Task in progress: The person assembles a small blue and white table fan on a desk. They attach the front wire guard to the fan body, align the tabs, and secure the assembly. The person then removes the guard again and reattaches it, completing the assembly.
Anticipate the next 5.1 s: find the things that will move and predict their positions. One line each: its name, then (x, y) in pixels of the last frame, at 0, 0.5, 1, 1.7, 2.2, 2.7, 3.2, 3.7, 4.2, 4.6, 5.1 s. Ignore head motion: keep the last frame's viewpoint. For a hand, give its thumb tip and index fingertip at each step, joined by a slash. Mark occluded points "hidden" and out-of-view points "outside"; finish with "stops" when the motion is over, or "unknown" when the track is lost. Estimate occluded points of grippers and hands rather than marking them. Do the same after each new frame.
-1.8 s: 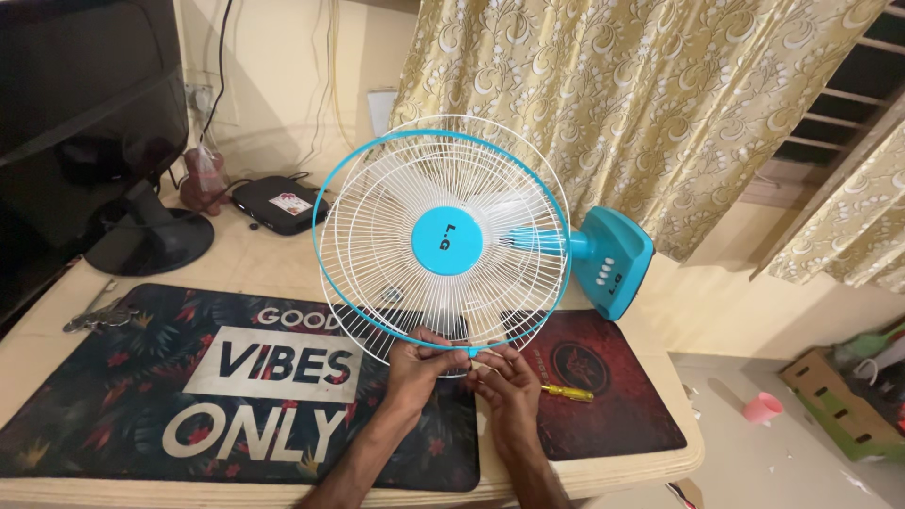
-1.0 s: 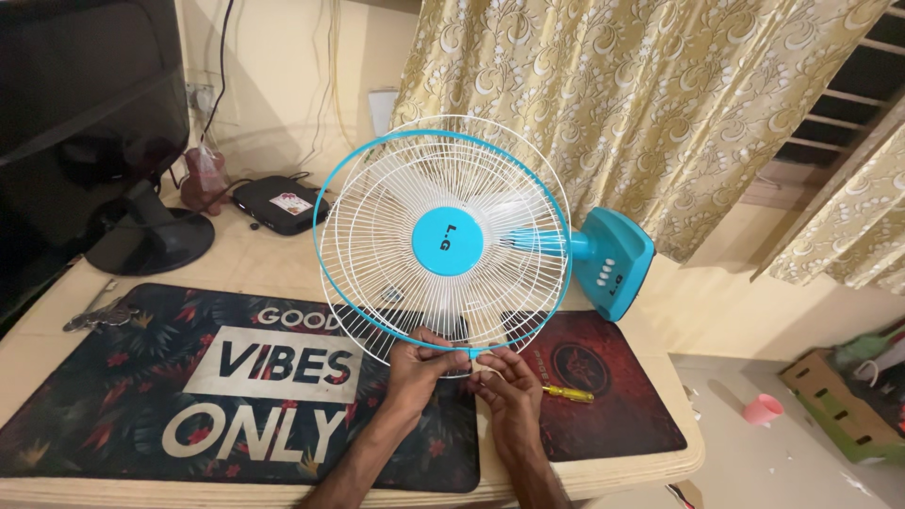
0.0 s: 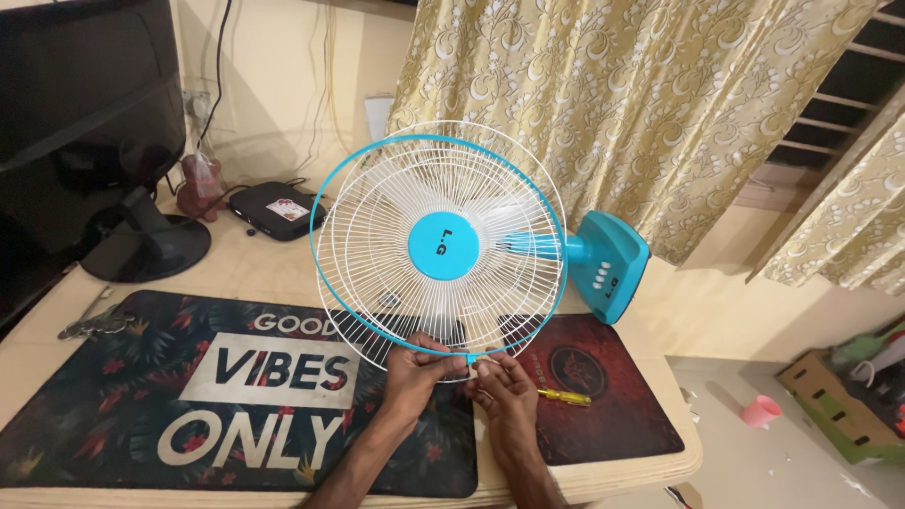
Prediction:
blue plastic rim ring: (438, 247) (439, 248) (445, 236) (463, 229) (450, 249) (458, 196) (446, 166) (447, 238) stops
right hand: (485, 372)/(489, 356) (486, 365)/(488, 354) (496, 357)/(496, 356) (502, 361)/(504, 353) (501, 361)/(502, 351) (499, 354)/(503, 342) (497, 346)/(498, 335) (493, 349)/(495, 342) (488, 354)/(490, 339) (485, 358)/(489, 346) (488, 360)/(498, 344)

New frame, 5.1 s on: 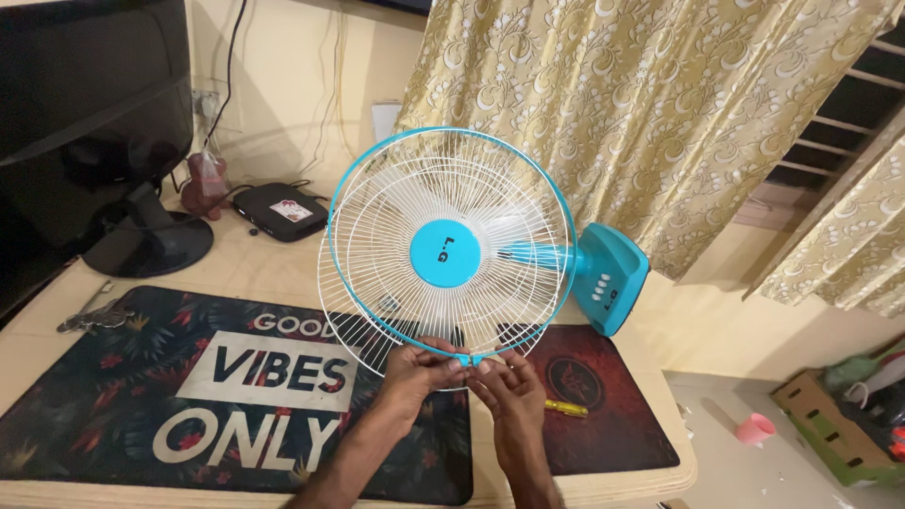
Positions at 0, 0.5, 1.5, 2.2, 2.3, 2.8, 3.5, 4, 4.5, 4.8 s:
right hand: (488, 368)/(498, 352) (488, 360)/(483, 355) (488, 367)/(491, 353) (489, 367)/(496, 351) (489, 365)/(495, 349) (485, 367)/(498, 346) (487, 367)/(501, 347) (484, 368)/(502, 344) (506, 356)/(501, 357) (503, 355)/(507, 349)

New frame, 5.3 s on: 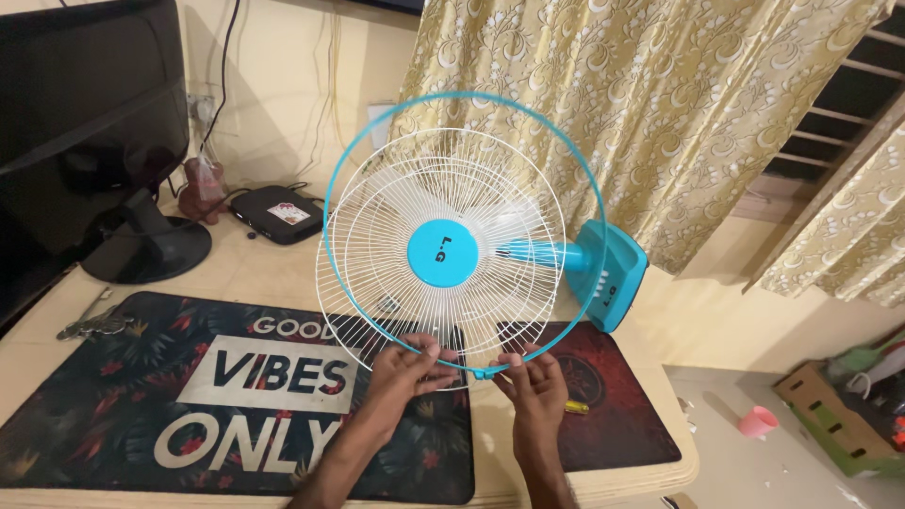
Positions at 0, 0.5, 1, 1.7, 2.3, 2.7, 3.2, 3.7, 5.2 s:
blue plastic rim ring: (465, 233) (456, 237) (446, 266) (423, 246) (353, 252) (308, 234) (277, 234) (417, 224) (470, 243)
white wire front guard with blue logo cap: (443, 253) (443, 253) (443, 253) (441, 251) (370, 262) (319, 265) (274, 266) (262, 277) (209, 326)
left hand: (431, 351)/(436, 343) (426, 359)/(422, 343) (359, 336)/(350, 328) (340, 333)/(322, 328) (264, 362)/(251, 354) (213, 365)/(198, 346) (187, 334)/(172, 330) (329, 309)/(300, 282) (366, 363)/(358, 336)
right hand: (517, 361)/(525, 348) (518, 361)/(525, 351) (525, 359)/(529, 348) (523, 346)/(528, 326) (469, 362)/(478, 343) (422, 375)/(429, 359) (402, 362)/(399, 351) (529, 325)/(516, 314) (572, 303)/(566, 294)

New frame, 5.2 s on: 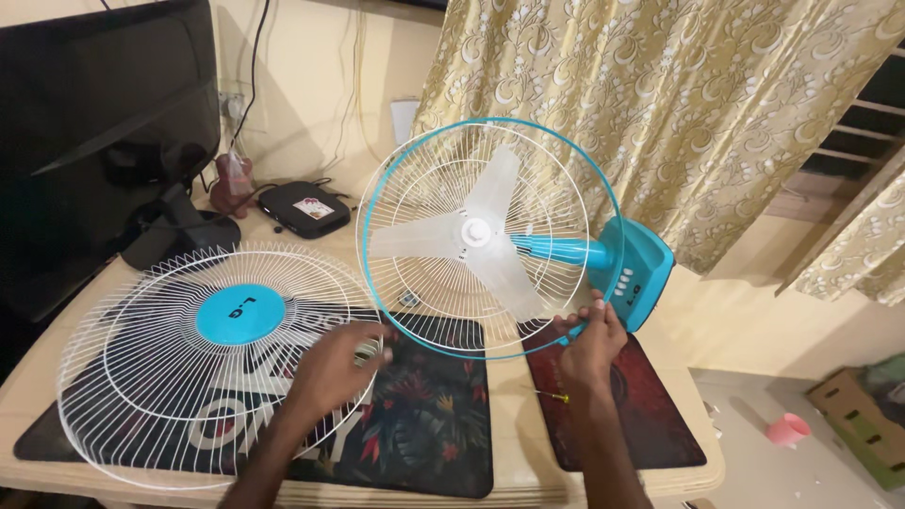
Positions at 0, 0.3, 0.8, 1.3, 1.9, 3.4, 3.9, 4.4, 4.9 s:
blue plastic rim ring: (493, 239) (472, 226) (473, 230) (477, 235) (482, 258) (471, 236) stops
left hand: (390, 356)/(383, 329) (376, 281)/(351, 272) (375, 279)/(365, 281) (373, 289)/(363, 289) (369, 272)/(362, 276) (366, 255)/(356, 249) stops
right hand: (597, 301)/(590, 292) (577, 286)/(569, 280) (583, 266)/(570, 270) (588, 263)/(602, 251) (593, 216)/(597, 206) (571, 180)/(573, 168) (573, 183)/(573, 171) (572, 189)/(574, 175) (583, 217)/(584, 213)

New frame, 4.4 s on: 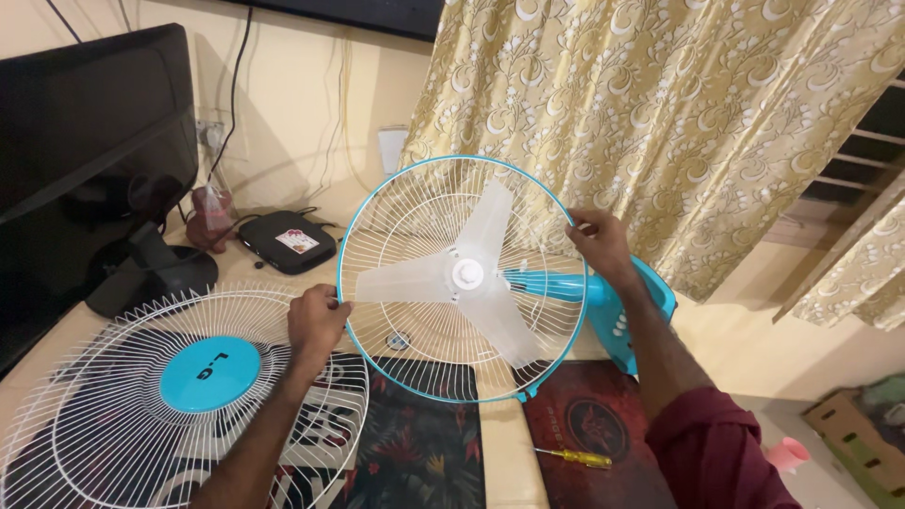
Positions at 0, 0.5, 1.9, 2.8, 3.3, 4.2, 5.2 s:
left hand: (351, 304)/(340, 296) (353, 305)/(341, 298) (356, 327)/(336, 302) (363, 324)/(339, 312) (355, 317)/(338, 312) (355, 328)/(334, 317) (429, 411)/(430, 410)
right hand: (568, 228)/(569, 213) (581, 259)/(581, 253) (543, 368)/(548, 362) (541, 366)/(550, 371) (530, 375)/(541, 378) stops

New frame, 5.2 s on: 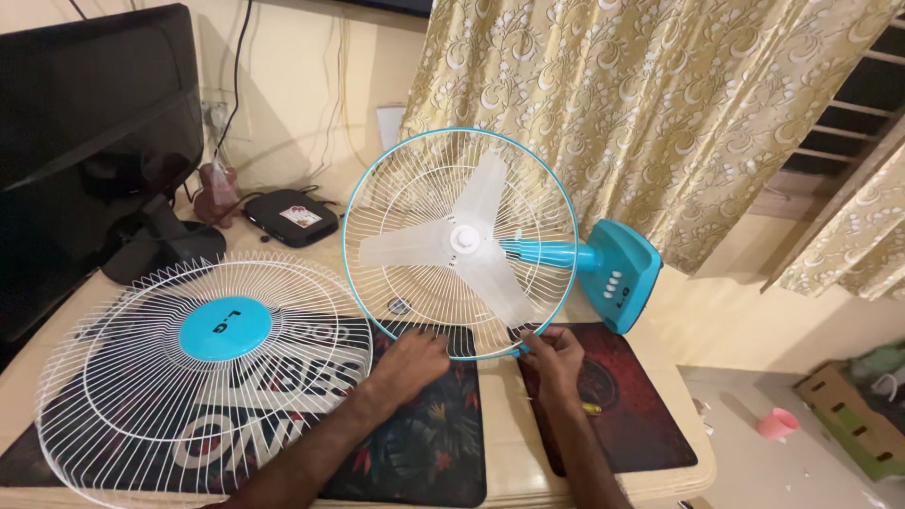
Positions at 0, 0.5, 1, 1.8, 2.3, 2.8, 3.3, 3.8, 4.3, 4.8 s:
left hand: (431, 364)/(432, 363) (439, 366)/(434, 365) (438, 368)/(432, 364) (443, 370)/(441, 363) (442, 369)/(442, 360) (441, 368)/(439, 359) (436, 366)/(435, 356) (426, 364)/(426, 349) (347, 257)/(339, 268) (344, 256)/(343, 267)

